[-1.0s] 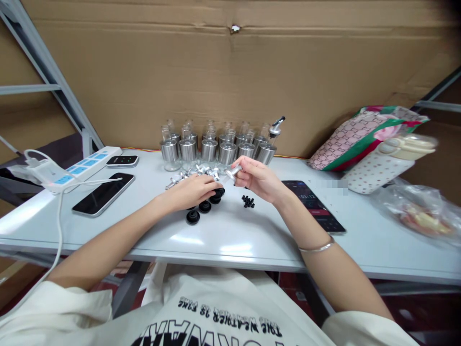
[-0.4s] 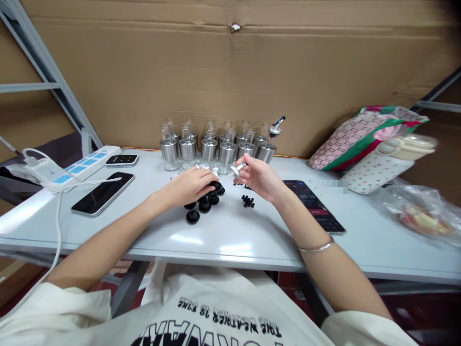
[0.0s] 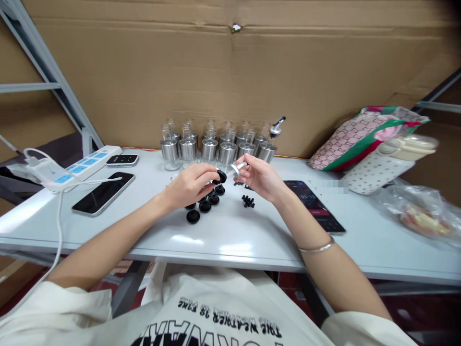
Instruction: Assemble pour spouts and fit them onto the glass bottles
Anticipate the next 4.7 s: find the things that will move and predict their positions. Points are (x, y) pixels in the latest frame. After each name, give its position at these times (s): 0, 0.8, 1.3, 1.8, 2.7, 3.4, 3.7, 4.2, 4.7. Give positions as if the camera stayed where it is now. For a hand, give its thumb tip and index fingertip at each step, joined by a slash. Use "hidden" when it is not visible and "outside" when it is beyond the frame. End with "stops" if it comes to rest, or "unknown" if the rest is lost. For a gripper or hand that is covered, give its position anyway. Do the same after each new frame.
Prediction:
silver metal pour spout: (237, 167) (232, 172) (228, 183) (227, 185) (229, 179) hidden hidden hidden hidden
black round stopper: (220, 177) (225, 176) (221, 190) (221, 193) (223, 181) (218, 178) (219, 180) (219, 179) (217, 183)
left hand: (215, 183)/(219, 181) (215, 185)/(223, 178) (217, 195)/(232, 182) (218, 199)/(231, 189) (220, 186)/(228, 171) (219, 182)/(223, 173) (220, 184)/(227, 175) (220, 186)/(212, 180) (218, 189)/(212, 192)
right hand: (242, 153)/(239, 164) (237, 161)/(236, 168) (229, 172)/(230, 177) (226, 176)/(228, 181) (228, 174)/(229, 176) (222, 181)/(222, 175) (221, 187)/(222, 176) (221, 187)/(223, 176) (221, 192)/(222, 180)

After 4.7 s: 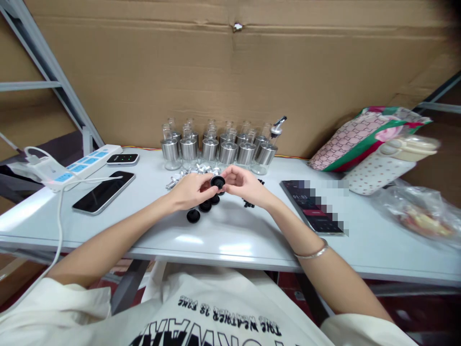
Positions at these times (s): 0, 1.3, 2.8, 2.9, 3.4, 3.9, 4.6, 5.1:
black round stopper: (218, 183) (216, 180) hidden hidden (212, 194) stops
small black spout cap: hidden hidden hidden hidden (245, 181) (246, 182) (229, 181) (227, 179)
left hand: (219, 188)/(213, 192) (215, 186)/(206, 188) (214, 190)/(222, 192) (214, 192)/(221, 193) (210, 192)/(227, 181) (211, 193)/(228, 182) (210, 194)/(231, 172) (211, 194)/(230, 173)
right hand: (221, 192)/(223, 180) (219, 188)/(226, 178) (253, 182)/(250, 185) (253, 184)/(250, 186) (251, 187)/(248, 187) (250, 188)/(248, 189) (229, 183)/(230, 182) (226, 181)/(231, 178)

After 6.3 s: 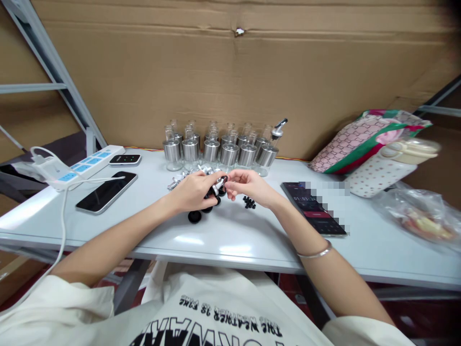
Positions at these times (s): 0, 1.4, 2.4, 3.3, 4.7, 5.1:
right hand: (223, 186)/(227, 185) (225, 183)/(226, 191) (226, 188)/(225, 194) (226, 188)/(227, 189) (224, 175)/(217, 186) (220, 182)/(214, 186)

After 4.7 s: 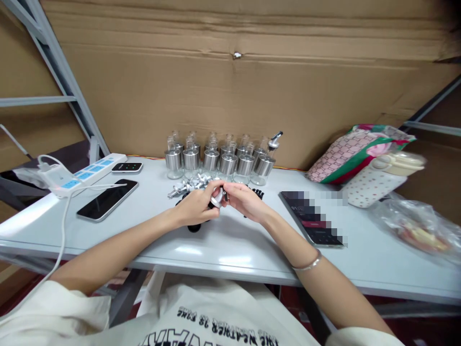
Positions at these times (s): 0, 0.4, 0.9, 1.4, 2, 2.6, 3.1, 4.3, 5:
silver metal pour spout: (218, 198) (216, 195) hidden hidden hidden (242, 175) (242, 186) (268, 162) (252, 142)
black round stopper: (212, 203) hidden hidden hidden hidden (238, 184) (240, 194) hidden hidden
small black spout cap: (225, 194) (222, 186) (248, 152) (259, 139) (254, 197) hidden hidden (274, 135) (255, 133)
glass bottle with steel sleeve: (245, 165) (245, 165) (245, 165) (260, 164) (231, 214) (231, 217) (232, 223) (247, 204) (244, 165)
left hand: (213, 207)/(225, 185) (212, 205)/(222, 178) (213, 201)/(226, 186) (217, 205)/(218, 205) (230, 222)/(223, 204) (229, 225)/(220, 205) (230, 234)/(219, 211) (233, 225)/(229, 210) (223, 220)/(226, 214)
right hand: (224, 184)/(216, 195) (219, 192)/(214, 195) (236, 154)/(242, 152) (251, 142)/(254, 141) (234, 195)/(239, 198) (236, 150)/(236, 162) (243, 169)/(236, 181) (249, 159)/(256, 148) (243, 140)/(249, 132)

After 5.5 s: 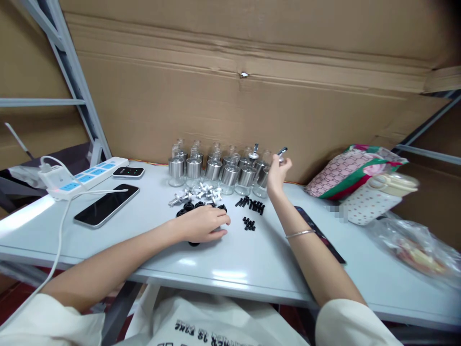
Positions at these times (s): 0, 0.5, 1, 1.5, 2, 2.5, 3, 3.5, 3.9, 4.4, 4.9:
silver metal pour spout: hidden hidden (217, 192) (218, 195) (221, 189) (228, 208) (232, 209) (230, 208) (230, 208) (232, 206) (234, 204)
left hand: (225, 232)/(225, 228) (214, 203)/(214, 207) (205, 197)/(205, 200) (205, 198)/(204, 200) (216, 197)/(218, 186) (230, 213)/(235, 202) (229, 222)/(235, 213) (229, 218)/(234, 208) (230, 220)/(233, 209) (231, 221)/(235, 212) (232, 221)/(237, 213)
right hand: (276, 156)/(283, 157) (265, 167)/(280, 154) (222, 194)/(219, 191) (220, 195)/(219, 194) (223, 194)/(225, 194) (228, 206)/(228, 211) (245, 215)/(244, 217) (241, 212)/(240, 216) (239, 212)/(237, 214) (239, 197)/(238, 191) (238, 199)/(238, 200)

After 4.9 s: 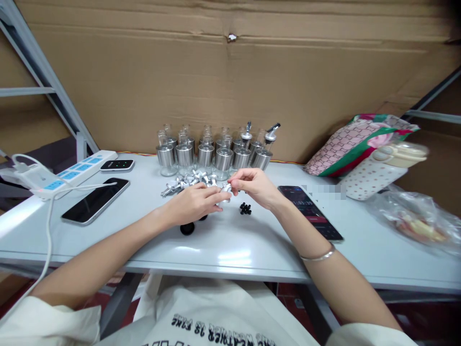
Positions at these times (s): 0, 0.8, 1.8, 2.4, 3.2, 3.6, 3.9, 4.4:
silver metal pour spout: (225, 190) (225, 188) (225, 190) (230, 180) (229, 178) (231, 173) (230, 176) (230, 180)
black round stopper: hidden hidden hidden (205, 196) (208, 192) (217, 183) (217, 184) (221, 186)
left hand: (224, 208)/(229, 199) (222, 207)/(232, 195) (222, 210)/(229, 200) (201, 179)/(207, 177) (205, 189)/(204, 193) (205, 185)/(207, 189) (206, 188)/(207, 190) (210, 190)/(215, 191)
right hand: (228, 184)/(230, 185) (232, 181)/(217, 182) (233, 184)/(221, 186) (233, 169)/(230, 175) (234, 169)/(231, 172) (239, 166)/(236, 166) (237, 170)/(235, 171) (234, 171)/(229, 173)

